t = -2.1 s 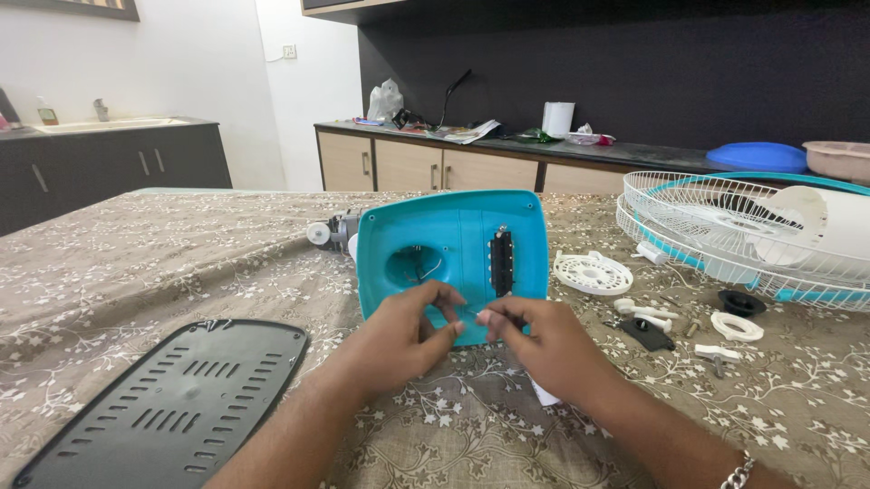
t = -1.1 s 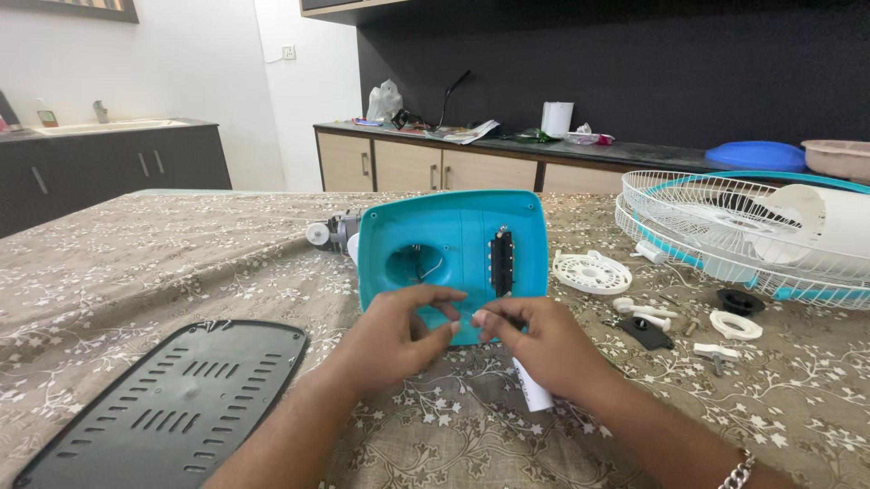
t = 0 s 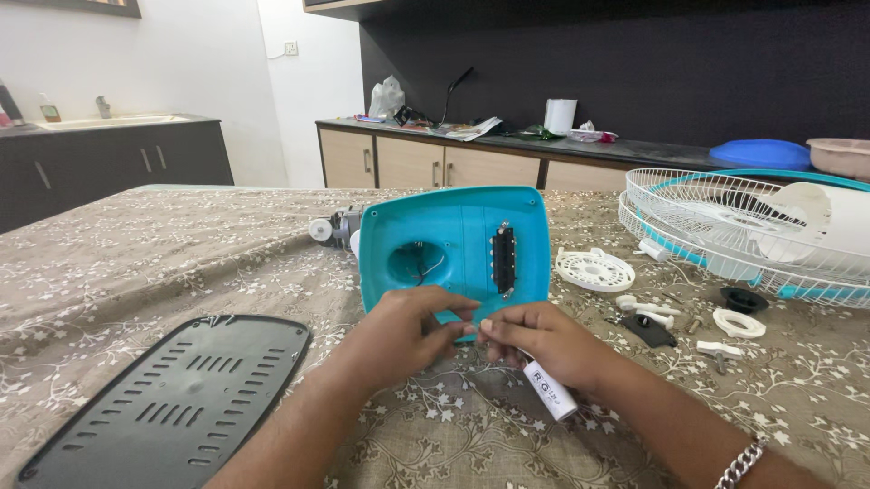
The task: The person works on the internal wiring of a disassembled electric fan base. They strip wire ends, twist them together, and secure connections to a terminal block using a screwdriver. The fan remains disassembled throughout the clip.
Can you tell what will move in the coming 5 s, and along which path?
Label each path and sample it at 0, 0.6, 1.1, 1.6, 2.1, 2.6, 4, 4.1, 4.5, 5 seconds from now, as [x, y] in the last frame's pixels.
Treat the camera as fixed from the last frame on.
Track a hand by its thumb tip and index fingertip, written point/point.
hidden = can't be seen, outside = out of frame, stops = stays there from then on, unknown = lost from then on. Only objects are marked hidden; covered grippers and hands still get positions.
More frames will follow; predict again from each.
white cylindrical capacitor with wire leads: [549, 390] [542, 379] [552, 384] [543, 376] [540, 376] [524, 367] [460, 340] [463, 349] [464, 358] [467, 357]
green-handled screwdriver: hidden hidden hidden hidden hidden hidden [557, 318] [558, 318] [621, 285] [557, 301]
left hand: [463, 331]/[470, 310] [472, 322]/[470, 327] [473, 324]/[477, 315] [463, 312]/[469, 309] [467, 334]/[461, 337] [452, 315]/[450, 316] [491, 347]/[477, 335] [497, 362]/[487, 348] [489, 364]/[484, 363] [494, 371]/[498, 359]
right hand: [488, 325]/[479, 344] [488, 331]/[487, 323] [493, 324]/[484, 338] [492, 318]/[486, 322] [491, 333]/[483, 323] [506, 323]/[494, 281] [545, 333]/[559, 312] [546, 329]/[559, 317] [626, 247]/[614, 249] [583, 242]/[565, 272]

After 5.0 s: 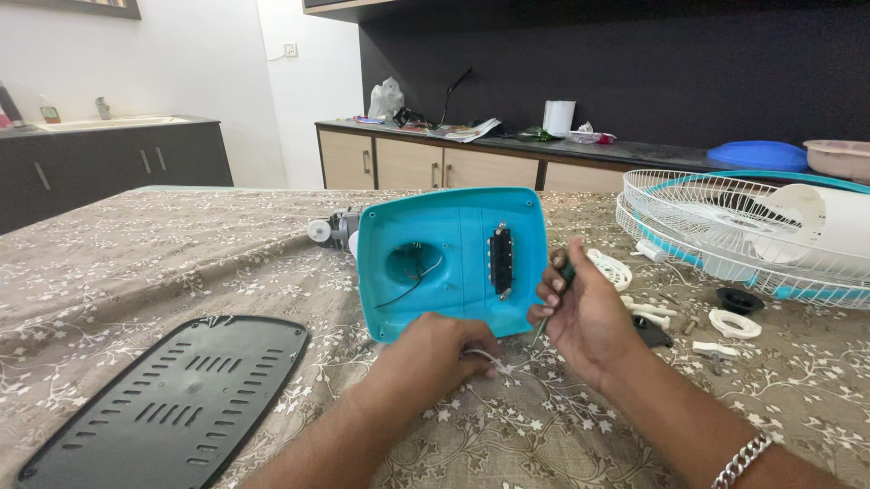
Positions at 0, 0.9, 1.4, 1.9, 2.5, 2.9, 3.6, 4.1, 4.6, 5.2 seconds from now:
green-handled screwdriver: [555, 297] [542, 311] [541, 319] [537, 313] [533, 314] [538, 310] [535, 302] [542, 314] [540, 314] [529, 313]
left hand: [492, 368]/[496, 355] [491, 373]/[486, 358] [490, 388]/[503, 378] [488, 375]/[498, 368] [478, 386]/[495, 381] [483, 371]/[500, 362] [477, 382]/[496, 371] [483, 378]/[503, 373] [478, 377]/[497, 377] [485, 381]/[499, 369]
right hand: [580, 239]/[562, 269] [565, 258]/[540, 294] [567, 258]/[545, 311] [559, 262]/[542, 307] [551, 262]/[531, 306] [562, 256]/[538, 286] [545, 253]/[541, 301] [553, 271]/[549, 318] [550, 270]/[547, 319] [531, 272]/[534, 317]

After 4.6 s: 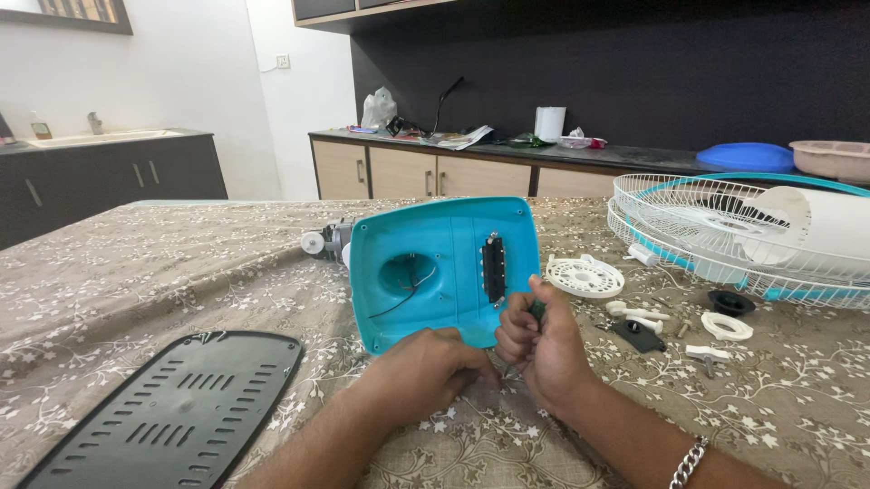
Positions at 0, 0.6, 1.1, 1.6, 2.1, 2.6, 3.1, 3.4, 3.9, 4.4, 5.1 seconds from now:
right hand: [539, 278]/[538, 326] [521, 279]/[525, 324] [530, 284]/[531, 329] [541, 280]/[539, 328] [529, 280]/[530, 326] [533, 280]/[532, 326] [543, 279]/[541, 326] [536, 283]/[535, 328] [526, 287]/[528, 331] stops

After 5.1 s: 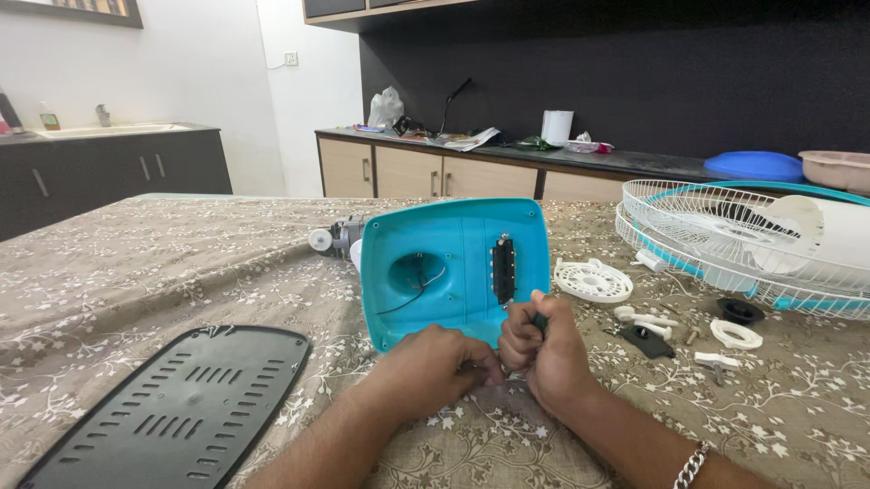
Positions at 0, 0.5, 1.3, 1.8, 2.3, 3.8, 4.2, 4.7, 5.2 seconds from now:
green-handled screwdriver: [534, 327] [534, 330] [535, 330] [535, 327] [531, 327] [542, 309] [553, 315] [537, 315] [537, 318]
left hand: [482, 384]/[495, 383] [480, 386]/[494, 381] [474, 384]/[489, 383] [475, 381]/[490, 381] [472, 383]/[482, 362] [483, 377]/[487, 348] [492, 379]/[483, 345] [491, 376]/[476, 349] [489, 382]/[491, 357]
right hand: [541, 292]/[542, 337] [540, 294]/[538, 339] [542, 292]/[540, 338] [542, 290]/[542, 335] [537, 289]/[535, 335] [554, 265]/[544, 312] [564, 272]/[557, 323] [545, 274]/[542, 323] [545, 279]/[543, 325]

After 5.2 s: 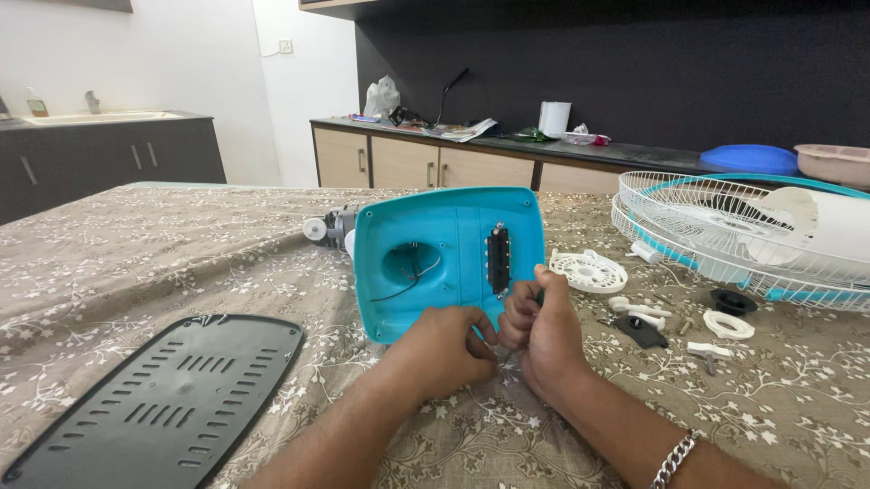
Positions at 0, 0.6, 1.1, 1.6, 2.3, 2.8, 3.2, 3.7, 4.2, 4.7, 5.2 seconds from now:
green-handled screwdriver: [534, 307] [529, 308] [526, 310] [523, 310] [531, 309] [529, 310] [510, 308] [520, 305] [537, 304] [533, 307] [527, 310]
right hand: [543, 268]/[540, 314] [534, 272]/[534, 317] [531, 273]/[531, 319] [526, 274]/[529, 318] [538, 273]/[534, 317] [536, 272]/[534, 319] [515, 271]/[518, 316] [525, 267]/[525, 313] [546, 267]/[540, 312] [540, 268]/[536, 314] [498, 278]/[509, 321]

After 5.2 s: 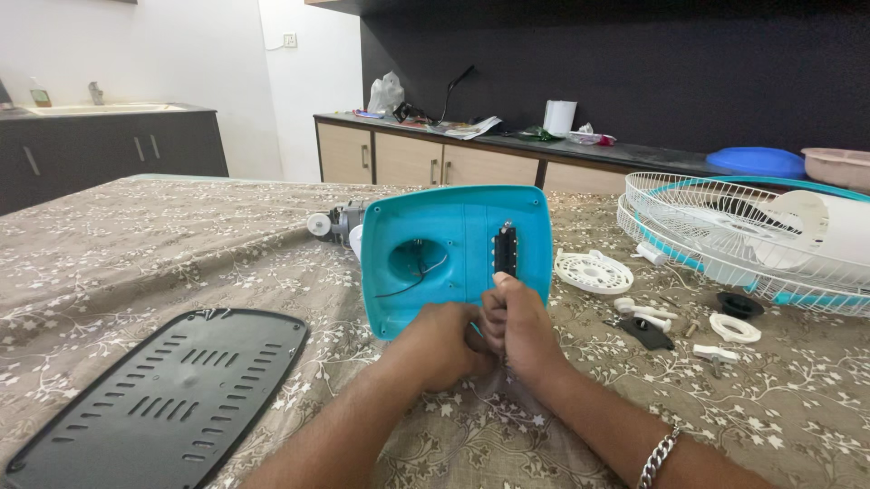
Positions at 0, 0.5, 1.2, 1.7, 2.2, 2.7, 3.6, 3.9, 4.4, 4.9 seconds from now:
green-handled screwdriver: [531, 308] [525, 311] [521, 310] [514, 307] [531, 304] [561, 283] [555, 306] [565, 290] [535, 309] [535, 310]
left hand: [483, 370]/[480, 345] [483, 366]/[485, 345] [482, 369]/[482, 345] [479, 363]/[479, 344] [484, 361]/[487, 329] [483, 323]/[469, 295] [494, 353]/[485, 314] [489, 371]/[488, 327] [483, 365]/[488, 326] [485, 372]/[488, 325]
right hand: [502, 276]/[513, 319] [533, 273]/[531, 317] [528, 271]/[529, 317] [518, 270]/[520, 315] [539, 265]/[534, 312] [529, 277]/[525, 287] [549, 272]/[535, 299] [578, 257]/[573, 299] [541, 276]/[540, 319] [540, 276]/[540, 319]

